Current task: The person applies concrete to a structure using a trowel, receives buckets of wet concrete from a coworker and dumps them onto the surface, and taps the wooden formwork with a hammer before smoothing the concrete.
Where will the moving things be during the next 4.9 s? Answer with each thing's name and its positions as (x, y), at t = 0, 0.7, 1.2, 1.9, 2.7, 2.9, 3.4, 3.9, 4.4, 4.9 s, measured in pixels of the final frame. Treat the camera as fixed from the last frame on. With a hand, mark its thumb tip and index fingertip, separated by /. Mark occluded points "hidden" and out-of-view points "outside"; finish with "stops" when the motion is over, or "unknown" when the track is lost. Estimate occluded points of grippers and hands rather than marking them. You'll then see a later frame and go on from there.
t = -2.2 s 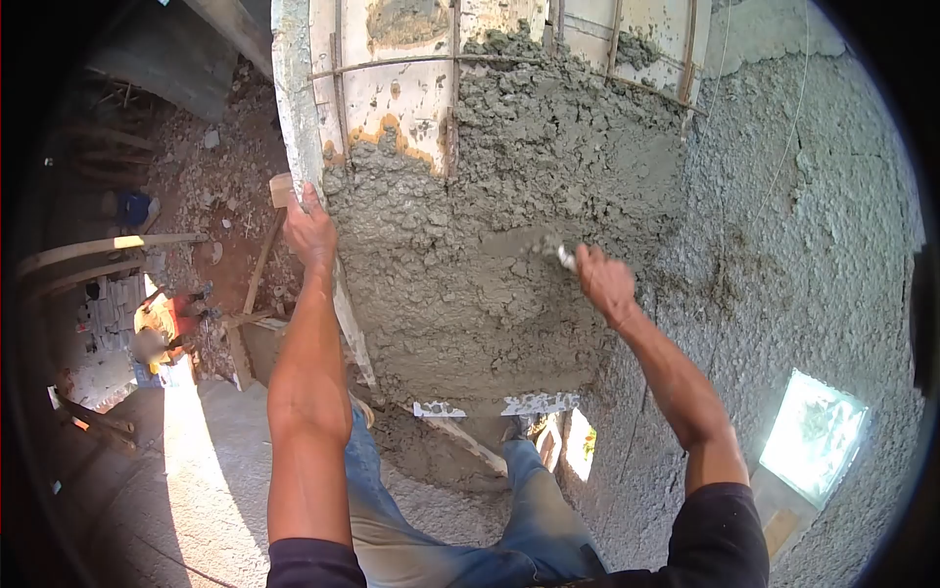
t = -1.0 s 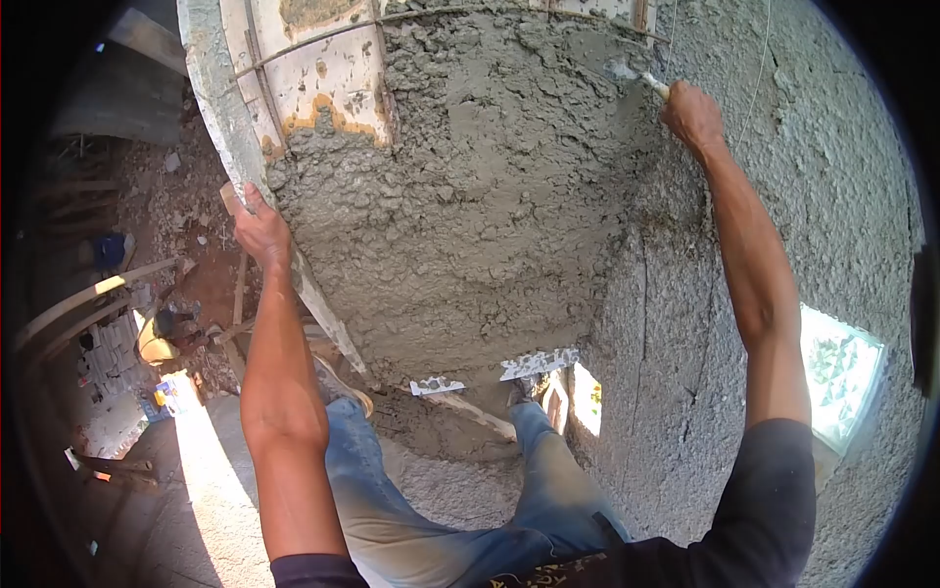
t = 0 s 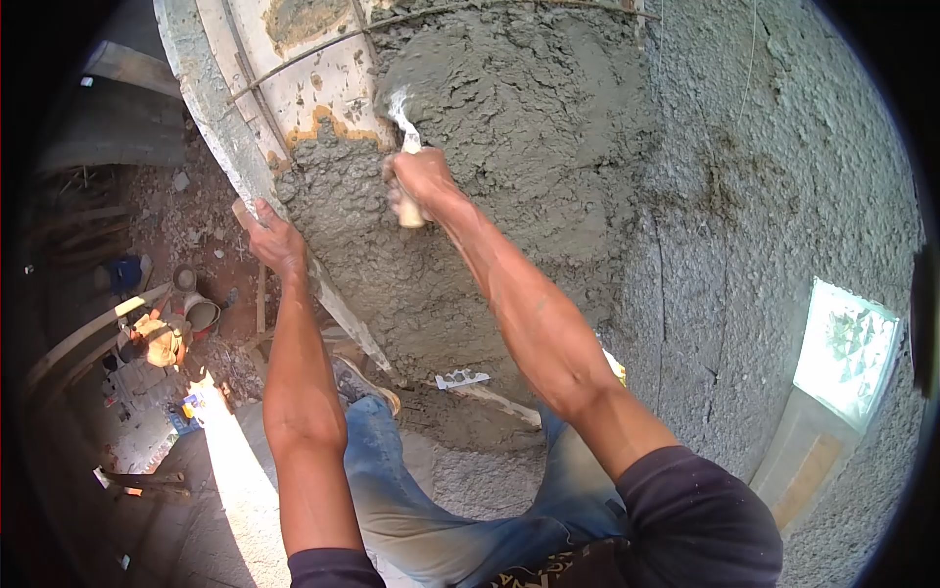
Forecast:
steel trowel with wooden handle: (401, 115) (533, 188) (555, 210) (471, 274) (575, 188) (615, 230) (573, 301) (531, 285) (601, 281) (616, 217)
right hand: (389, 171)/(387, 176) (579, 213)/(583, 206) (575, 246)/(581, 248) (502, 297)/(507, 296) (590, 232)/(594, 231) (609, 254)/(606, 260) (573, 326)/(576, 329) (510, 295)/(513, 304) (588, 282)/(593, 294) (609, 248)/(609, 252)

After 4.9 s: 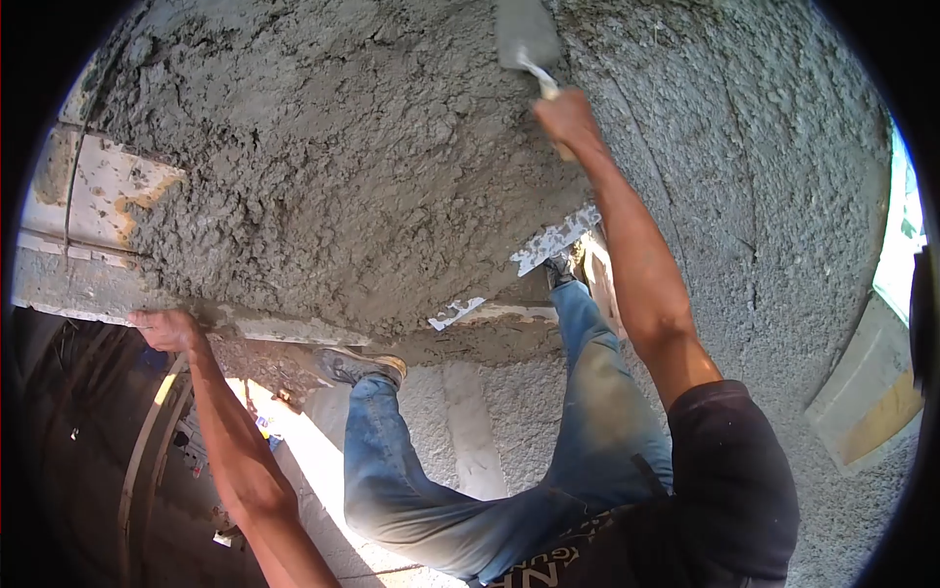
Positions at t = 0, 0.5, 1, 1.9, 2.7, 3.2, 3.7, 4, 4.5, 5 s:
steel trowel with wooden handle: (530, 63) (363, 246) (426, 211) (389, 51) (577, 207) outside outside outside (417, 32) (550, 70)
right hand: (538, 107)/(545, 112) (366, 280)/(371, 287) (405, 229)/(411, 242) (404, 108)/(412, 98) (576, 236)/(576, 242) outside/(436, 9) outside outside (432, 57)/(469, 66) (559, 76)/(589, 117)

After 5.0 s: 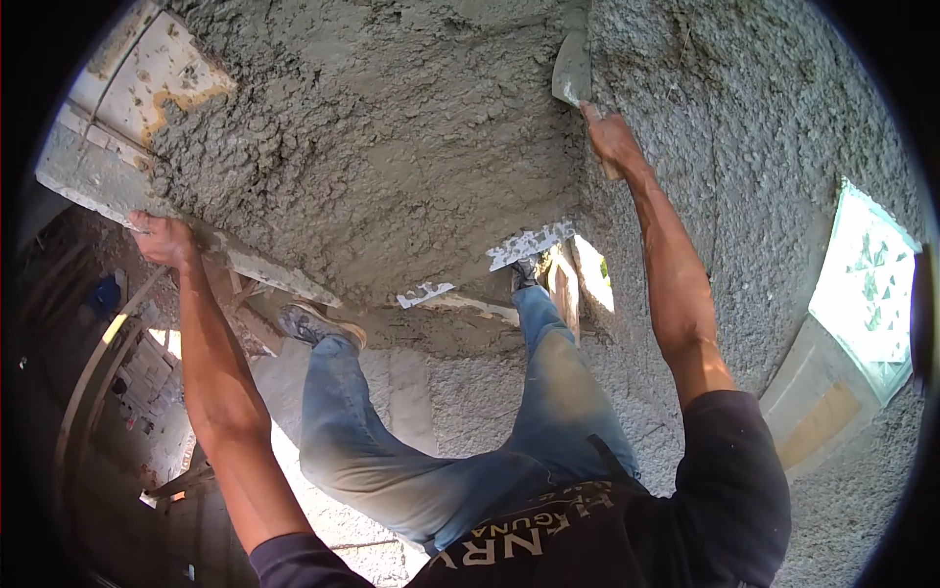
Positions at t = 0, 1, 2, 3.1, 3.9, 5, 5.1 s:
steel trowel with wooden handle: (574, 97) (539, 114) (547, 105) (474, 94) (604, 289) stops
left hand: (134, 209)/(144, 212) (129, 210)/(133, 214) (129, 215)/(139, 214) (132, 211)/(142, 212) (301, 426)/(289, 424) (400, 504)/(391, 481) (426, 467)/(418, 447)
right hand: (581, 104)/(594, 143) (550, 116)/(528, 117) (542, 108)/(536, 141) (476, 111)/(470, 143) (615, 334)/(628, 322) (612, 328)/(623, 332) (611, 327)/(620, 334)

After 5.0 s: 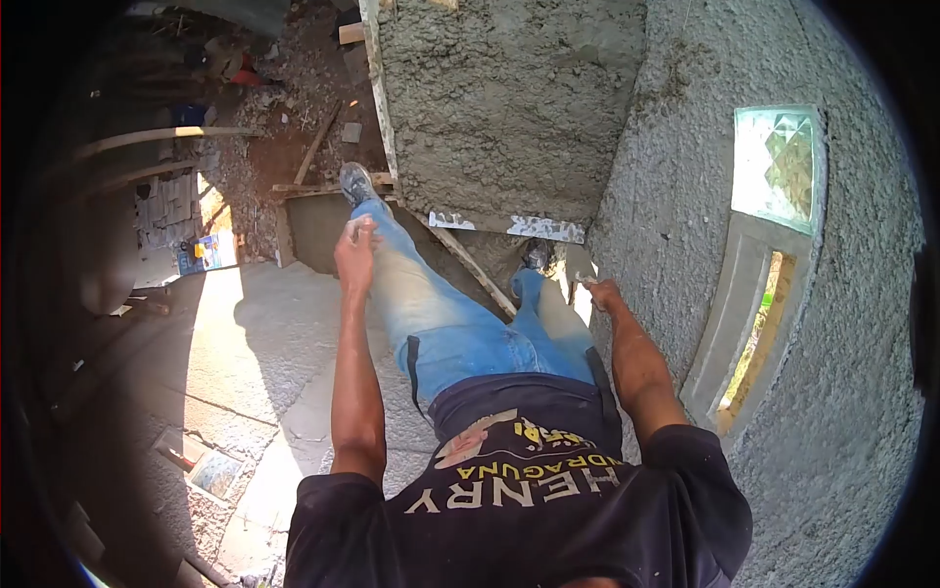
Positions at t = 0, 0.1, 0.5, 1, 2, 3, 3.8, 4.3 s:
steel trowel with wooden handle: (582, 278) (584, 279) (585, 264) (562, 221) stops
left hand: (366, 220)/(369, 216) (406, 209)/(407, 209) (451, 240)/(447, 241) (451, 233)/(446, 234) (379, 139)/(377, 150) (343, 137)/(336, 144) (334, 166)/(327, 179) (327, 127)/(301, 138)
right hand: (582, 281)/(590, 294) (581, 280)/(587, 295) (585, 268)/(595, 269) (600, 236)/(603, 237) (500, 303)/(526, 309) (504, 295)/(523, 298) (493, 285)/(511, 291) (482, 282)/(503, 287)

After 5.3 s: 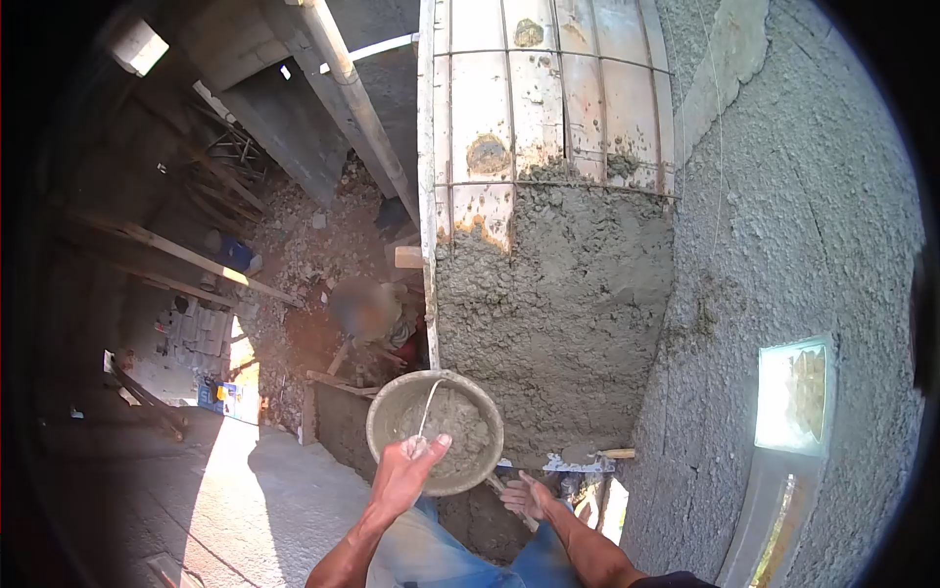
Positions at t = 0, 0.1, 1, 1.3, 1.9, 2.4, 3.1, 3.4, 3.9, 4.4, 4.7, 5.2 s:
green cement-coated plastic bucket: (435, 431) (480, 479) (508, 147) (478, 185) (530, 274) (358, 379) (331, 339) hidden hidden hidden hidden hidden
left hand: (436, 434)/(430, 447) (439, 451)/(450, 469) (481, 187)/(477, 209) (468, 221)/(471, 228) (483, 303)/(461, 315) (365, 383)/(353, 384) (429, 420)/(414, 414) (453, 431)/(439, 428) (439, 399)/(424, 399) (425, 388)/(416, 393) (414, 379)/(414, 389) (405, 371)/(402, 379)
right hand: (520, 472)/(507, 482) (518, 476)/(491, 479) (527, 94)/(570, 94) (467, 161)/(505, 140) (603, 269)/(596, 266) (561, 448)/(563, 452) (571, 477)/(573, 480) (580, 482)/(583, 486) (557, 502)/(560, 504) (545, 498)/(548, 504) (534, 506)/(540, 512) (545, 507)/(550, 513)

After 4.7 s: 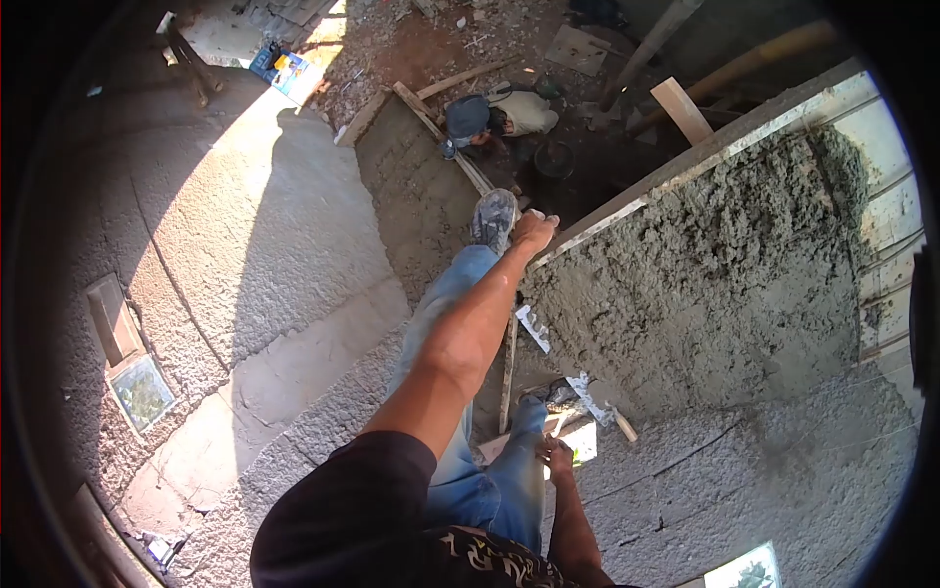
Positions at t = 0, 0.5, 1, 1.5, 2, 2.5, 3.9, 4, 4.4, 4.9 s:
gray cement-coated plastic bucket: (552, 159) (552, 159) (552, 159) (538, 152) (576, 182) (599, 485) hidden (887, 175) hidden (868, 293)
left hand: (559, 220)/(544, 223) (543, 189)/(529, 189) (544, 165)/(516, 151) (552, 141)/(534, 149) (589, 167)/(560, 173) (662, 574)/(625, 553) (869, 166)/(841, 169) (852, 163)/(826, 170) (875, 216)/(842, 212) (852, 288)/(828, 278)
right hand: (548, 435)/(544, 439) (554, 442)/(550, 445) (542, 429)/(537, 432) (530, 426)/(525, 430) (566, 453)/(560, 452) (590, 442)/(566, 423) unknown

